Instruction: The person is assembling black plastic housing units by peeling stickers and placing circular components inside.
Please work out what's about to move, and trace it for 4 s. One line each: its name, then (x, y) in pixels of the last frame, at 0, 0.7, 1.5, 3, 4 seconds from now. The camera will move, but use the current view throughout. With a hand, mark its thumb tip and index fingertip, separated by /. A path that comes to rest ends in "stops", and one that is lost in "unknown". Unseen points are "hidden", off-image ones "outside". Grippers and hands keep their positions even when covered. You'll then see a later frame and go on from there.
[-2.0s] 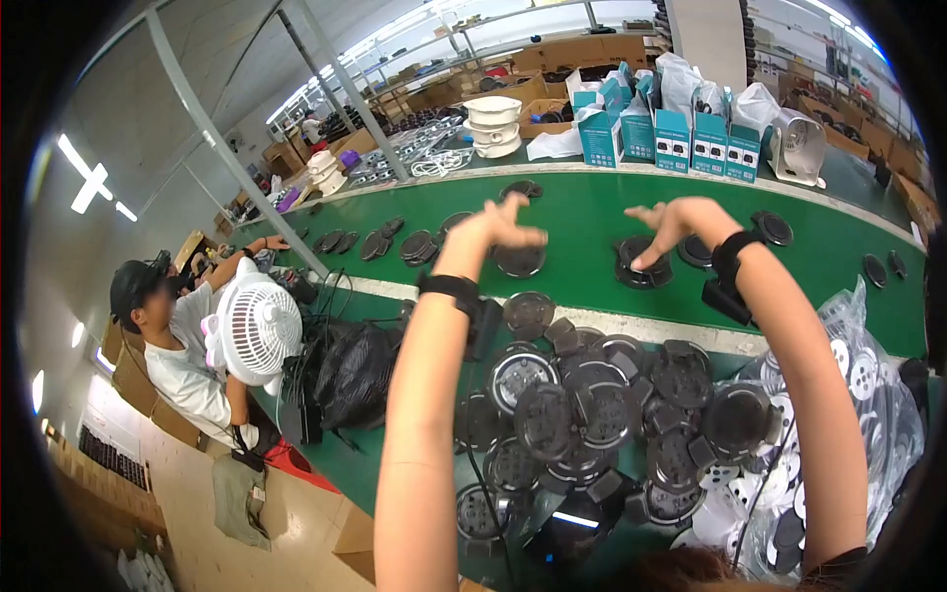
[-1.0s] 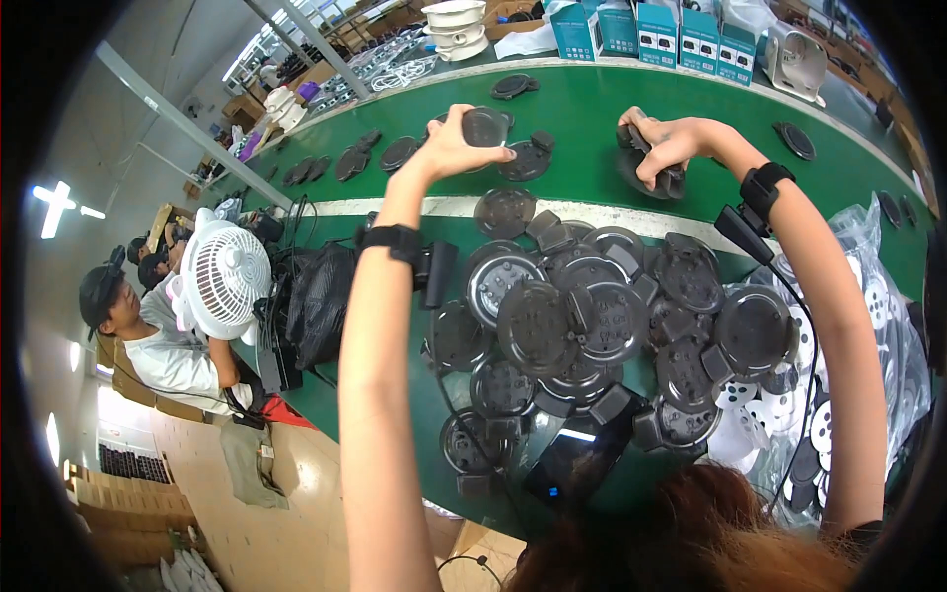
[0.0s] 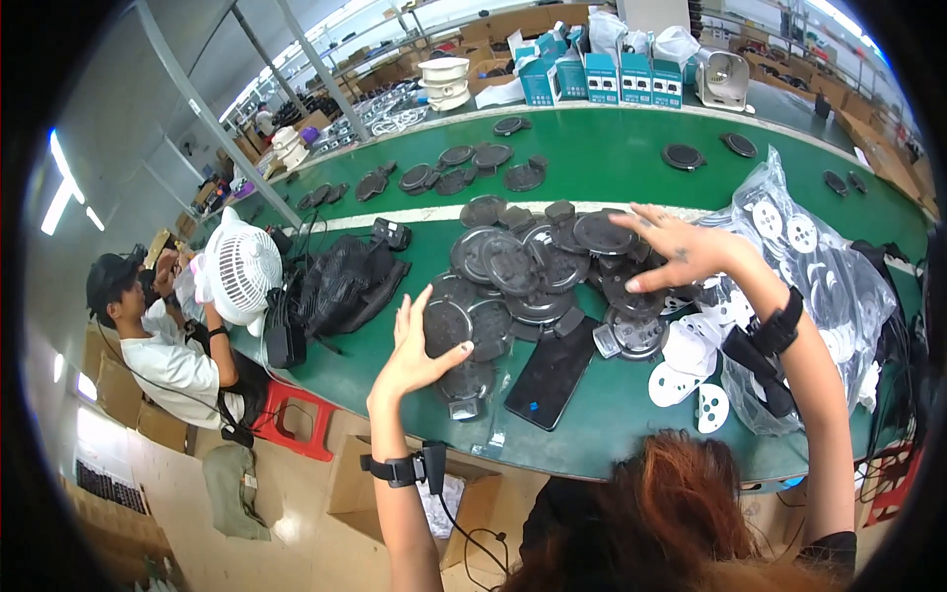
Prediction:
smoky round plastic lid: (447, 329) (455, 333) (453, 328) (465, 296) (465, 296)
smoky round plastic lid: (524, 178) (524, 178) (524, 178) (524, 178) (642, 151)
left hand: (465, 353)/(425, 289) (471, 342)/(443, 306) (463, 341)/(433, 311) (423, 176)/(409, 166) (409, 175)/(402, 165)
right hand: (640, 295)/(620, 212) (683, 264)/(682, 239) (688, 262)/(689, 232) (651, 179)/(649, 168) (667, 170)/(658, 157)

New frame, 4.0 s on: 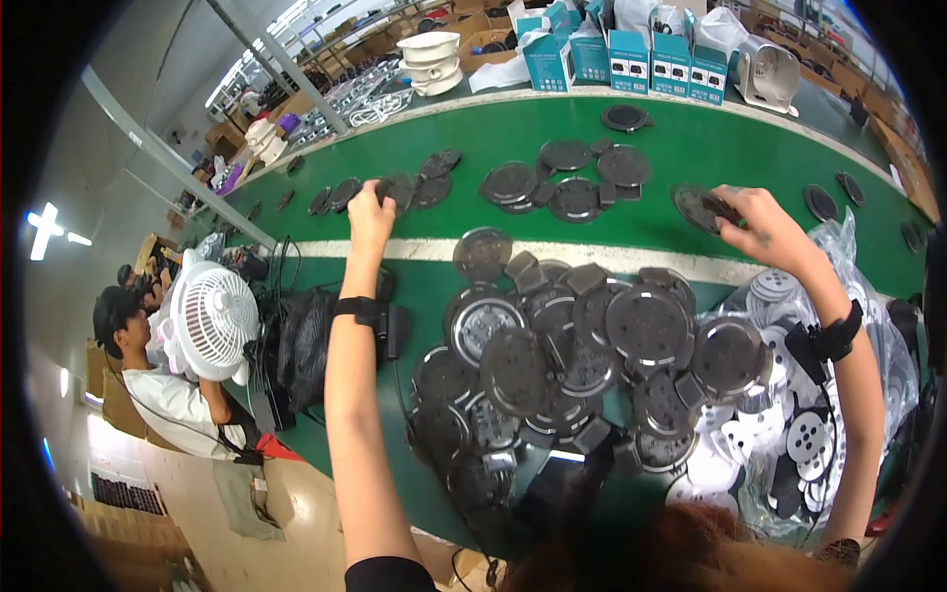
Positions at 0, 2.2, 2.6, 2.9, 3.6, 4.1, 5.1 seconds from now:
smoky round plastic lid: (392, 194) (694, 429) (724, 468) (713, 501) (712, 494) (717, 503) (692, 511)
smoky round plastic lid: (703, 209) (722, 343) stops
round black adhesive pad: hidden (802, 421) (803, 434) (746, 467) (739, 469) (743, 464) (727, 465)
white perforated backing paper: hidden (803, 423) (804, 438) (743, 459) (736, 460) (740, 456) (723, 459)
left hand: (387, 197)/(378, 184) (662, 418)/(672, 386) (703, 466)/(711, 424) (707, 470)/(720, 466) (713, 472)/(707, 473) (721, 489)/(731, 466) (713, 486)/(702, 485)
right hand: (723, 226)/(713, 202) (790, 441)/(811, 398) (785, 462)/(821, 408) (729, 501)/(767, 470) (745, 487)/(758, 463) (754, 483)/(764, 450) (725, 497)/(737, 487)

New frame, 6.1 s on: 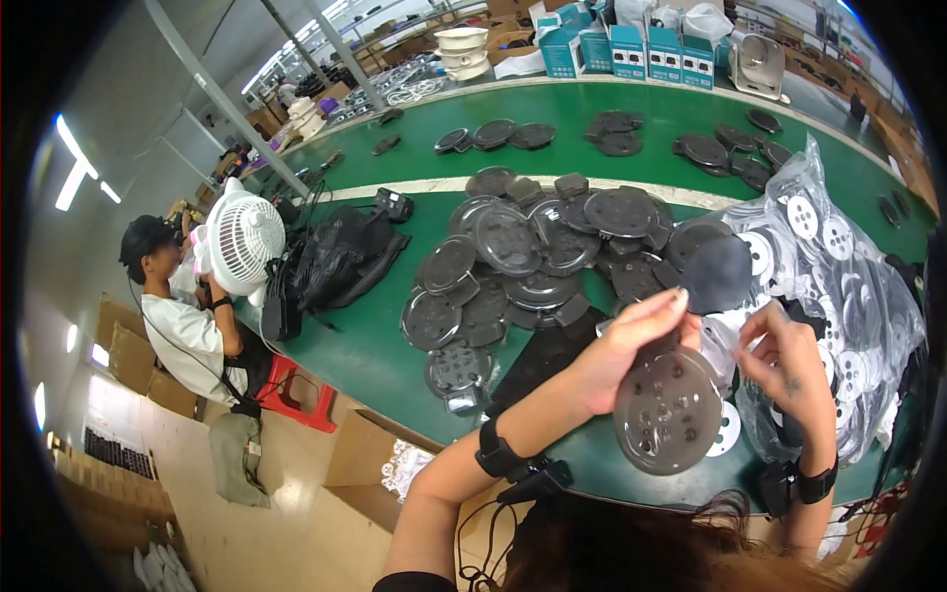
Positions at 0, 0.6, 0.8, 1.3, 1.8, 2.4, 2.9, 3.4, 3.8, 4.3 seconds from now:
smoky round plastic lid: (669, 410) (667, 472) (672, 468) (681, 436) (681, 452) (685, 444) (710, 377) (712, 341) stops
round black adhesive pad: (718, 275) (743, 345) (744, 339) (773, 316) (743, 342) (745, 332) (798, 288) (757, 329) (744, 337) (737, 338)
white perforated backing paper: (721, 342) (705, 353) stops
left hand: (674, 294)/(684, 319) (705, 372)/(722, 377) (709, 355)/(720, 384) (685, 322)/(699, 359) (708, 354)/(717, 364) (710, 348)/(718, 365) (672, 317)/(683, 294) (681, 337)/(664, 278) (689, 361)/(673, 305) (694, 372)/(683, 330)
right hand: (743, 355)/(753, 329) (706, 409)/(750, 281) (719, 396)/(759, 277) (795, 340)/(774, 255) (781, 338)/(731, 294) (785, 346)/(728, 296) (829, 306)/(783, 252) (781, 327)/(763, 299) (765, 325)/(756, 312) (757, 330)/(751, 318)

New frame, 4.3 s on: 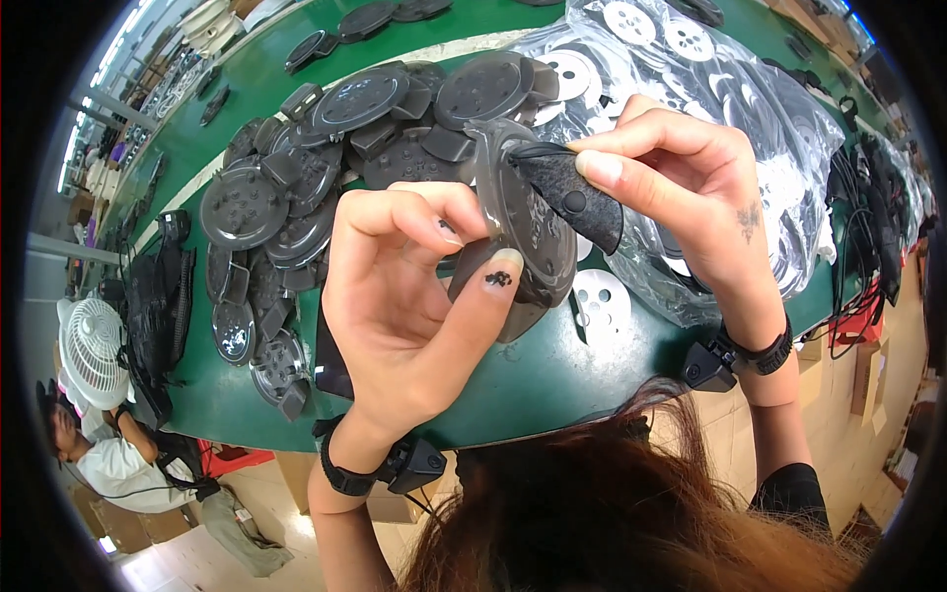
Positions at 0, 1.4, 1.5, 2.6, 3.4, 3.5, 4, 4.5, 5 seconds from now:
smoky round plastic lid: (524, 216) (537, 179) (537, 180) outside stops
smoky round plastic lid: (484, 90) (484, 90) (484, 90) (484, 90) (484, 90) (479, 109) (487, 108) stops
round black adhesive pad: (571, 192) (556, 172) (557, 173) outside stops
round black adhesive pad: hidden hidden hidden (715, 198) (715, 198) (715, 198) (711, 188) (627, 231) (615, 185)
white perforated backing paper: hidden hidden hidden (715, 198) (715, 198) (715, 198) (711, 188) (627, 231) (615, 185)
left hand: (501, 280)/(434, 232) (493, 249)/(445, 202) (491, 247)/(442, 200) (448, 210)/(439, 153) (500, 209)/(485, 120) (499, 214)/(487, 121) (471, 194)/(477, 154) (531, 216)/(501, 175) (483, 191)/(463, 139)
right hand: (596, 173)/(579, 157) (565, 222)/(568, 117) (565, 222)/(570, 111) (578, 19)/(572, 40) (657, 111)/(679, 123) (668, 139)/(683, 139) (678, 205)/(701, 168) (595, 224)/(602, 199) (607, 145)/(600, 151)

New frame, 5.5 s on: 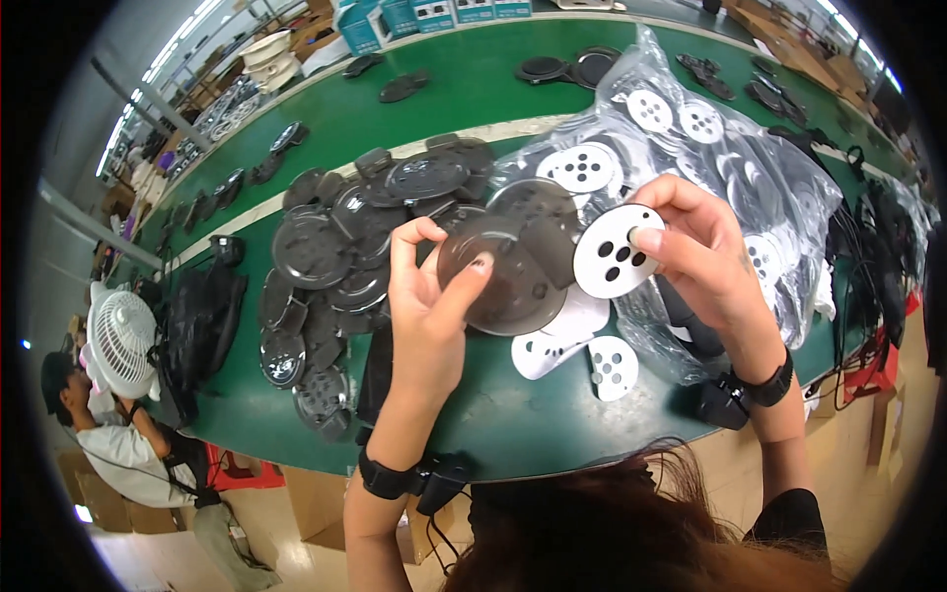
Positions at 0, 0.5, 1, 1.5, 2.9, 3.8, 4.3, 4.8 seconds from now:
smoky round plastic lid: (503, 275) (533, 418) (531, 403) (542, 389) (547, 386) (545, 383) (546, 397) (525, 416)
round black adhesive pad: (618, 252) (602, 283) (571, 261) (567, 260) (563, 276) (563, 276) (578, 258) (579, 262)
white perforated backing paper: (618, 252) (602, 283) (571, 261) (567, 260) (563, 276) (563, 276) (616, 207) hidden
left hand: (481, 262)/(448, 237) (565, 323)/(583, 309) (545, 299)/(557, 311) (548, 298)/(544, 317) (553, 298)/(553, 316) (553, 301)/(553, 314) (542, 295)/(536, 327) (539, 287)/(537, 323)
right hand: (648, 240)/(631, 210) (606, 273)/(592, 235) (596, 306)/(593, 282) (585, 311)/(579, 293) (590, 311)/(591, 295) (591, 320)/(585, 301) (658, 197)/(652, 187) (612, 244)/(599, 224)

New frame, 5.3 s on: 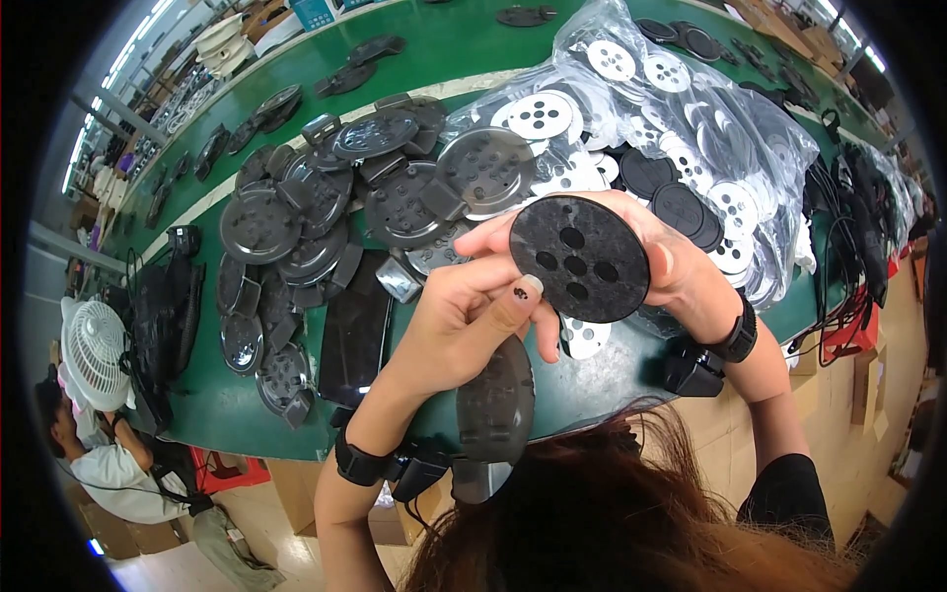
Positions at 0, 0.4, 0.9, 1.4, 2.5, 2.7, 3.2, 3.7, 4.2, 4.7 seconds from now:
smoky round plastic lid: (494, 397) (493, 390) (461, 345) (430, 337) (465, 344) (464, 344) (457, 346) (452, 349) (510, 297) (501, 22)
round black adhesive pad: (579, 258) (567, 242) (573, 175) (489, 329) (495, 321) (493, 319) (480, 320) (465, 342) (517, 302) (503, 20)
left hand: (534, 283)/(555, 306) (528, 276)/(550, 284) (420, 198)/(471, 262) (432, 223)/(431, 268) (455, 215)/(450, 263) (454, 216)/(451, 266) (447, 216)/(446, 264) (435, 231)/(442, 274) (394, 224)/(492, 200) (409, 230)/(467, 208)
right hand: (669, 263)/(492, 234) (602, 207)/(524, 212) (596, 160)/(562, 147) (513, 314)/(509, 304) (523, 311)/(517, 298) (516, 309)/(516, 292) (511, 317)/(517, 302) (487, 397)/(488, 291) (521, 275)/(510, 251) (567, 21)/(553, 81)

